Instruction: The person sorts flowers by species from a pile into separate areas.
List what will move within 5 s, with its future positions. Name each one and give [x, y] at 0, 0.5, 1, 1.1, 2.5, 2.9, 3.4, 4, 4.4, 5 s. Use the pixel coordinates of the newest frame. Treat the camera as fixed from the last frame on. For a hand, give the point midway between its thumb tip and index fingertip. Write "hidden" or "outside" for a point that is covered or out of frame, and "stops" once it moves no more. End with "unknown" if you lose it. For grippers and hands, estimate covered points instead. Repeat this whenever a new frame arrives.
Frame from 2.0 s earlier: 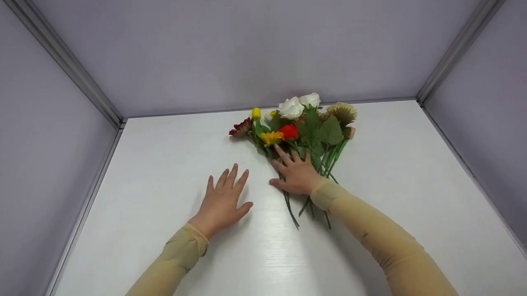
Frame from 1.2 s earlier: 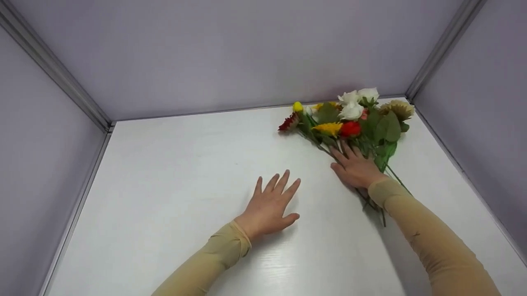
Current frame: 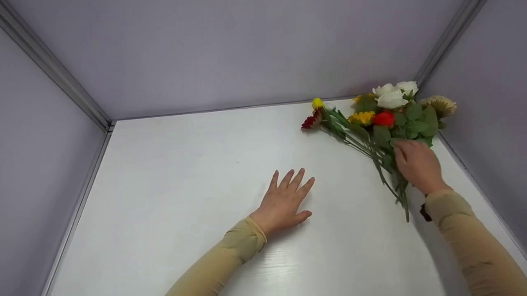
white rose: [404, 132] [404, 132] [403, 134] [404, 134] [282, 128] [266, 137] [249, 139] [181, 153] [141, 159] [139, 172]
right hand: [394, 147] [434, 173] [428, 174] [427, 173] [295, 169] [279, 178] [273, 175] [253, 176] [231, 183] [232, 188]

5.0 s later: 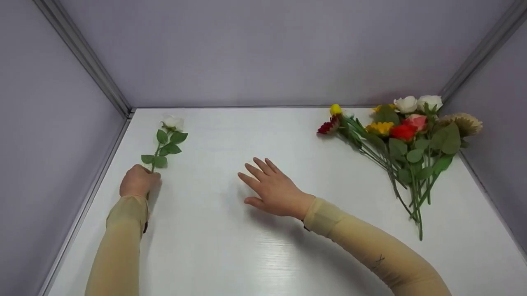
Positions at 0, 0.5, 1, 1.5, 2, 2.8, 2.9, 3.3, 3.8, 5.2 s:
beige sunflower: [441, 159] [441, 159] [441, 159] [441, 159] [441, 159] [441, 159] [441, 159] [444, 157] [446, 154] [310, 142]
left hand: [156, 177] [150, 173] [145, 168] [197, 152] [269, 174] [332, 213] [337, 215] unknown

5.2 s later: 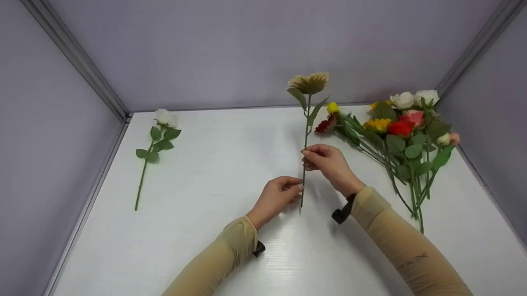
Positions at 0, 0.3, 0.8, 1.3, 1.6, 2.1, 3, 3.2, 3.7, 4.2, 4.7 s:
beige sunflower: [306, 141] [298, 142] [295, 145] [275, 145] [234, 145] [220, 151] stops
left hand: [303, 183] [299, 186] [296, 188] [274, 179] [237, 174] [223, 176] [224, 167] [237, 163] [280, 170] [321, 195] [347, 214]
right hand: [303, 151] [296, 153] [294, 150] [283, 151] [276, 157] [263, 162] [285, 159] [303, 152] [352, 133] [407, 133] [432, 151]

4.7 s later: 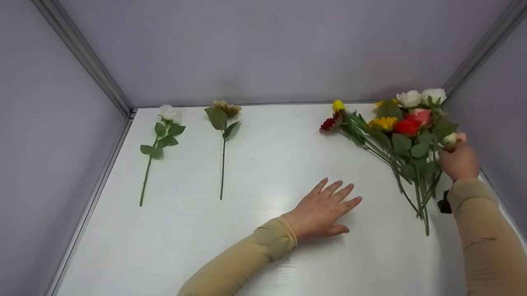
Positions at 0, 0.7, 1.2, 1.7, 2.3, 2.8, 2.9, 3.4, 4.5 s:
white rose: [434, 142] [434, 141] [444, 128] [378, 130] [300, 141] [294, 144] [293, 143] [292, 144] [158, 143]
right hand: [439, 151] [434, 160] [436, 142] [371, 149] [298, 166] [290, 173] [289, 179] [287, 193] [246, 176]

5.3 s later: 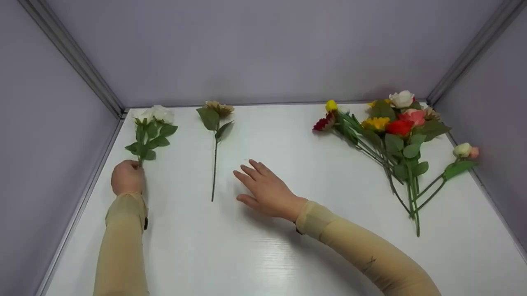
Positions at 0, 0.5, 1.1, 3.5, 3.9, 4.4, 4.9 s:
white tulip: [442, 175] [442, 175] [442, 175] hidden [443, 154] [399, 127] [319, 136]
left hand: [140, 164] [141, 161] [199, 138] unknown
right hand: [237, 183] [246, 180] [321, 149] unknown

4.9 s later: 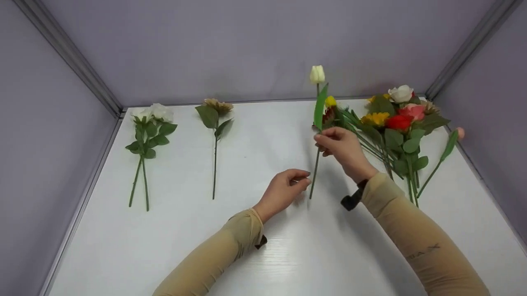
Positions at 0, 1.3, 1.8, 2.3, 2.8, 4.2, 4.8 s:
white tulip: [319, 132] [291, 141] [284, 145] stops
pink tulip: [439, 164] [439, 164] [439, 164] [439, 164] [439, 164] [438, 164] [443, 151]
left hand: [311, 176] [291, 174] [285, 168] [284, 170] [292, 162] unknown
right hand: [317, 136] [297, 140] [298, 148] [299, 153] [329, 143] [433, 168] [432, 157]

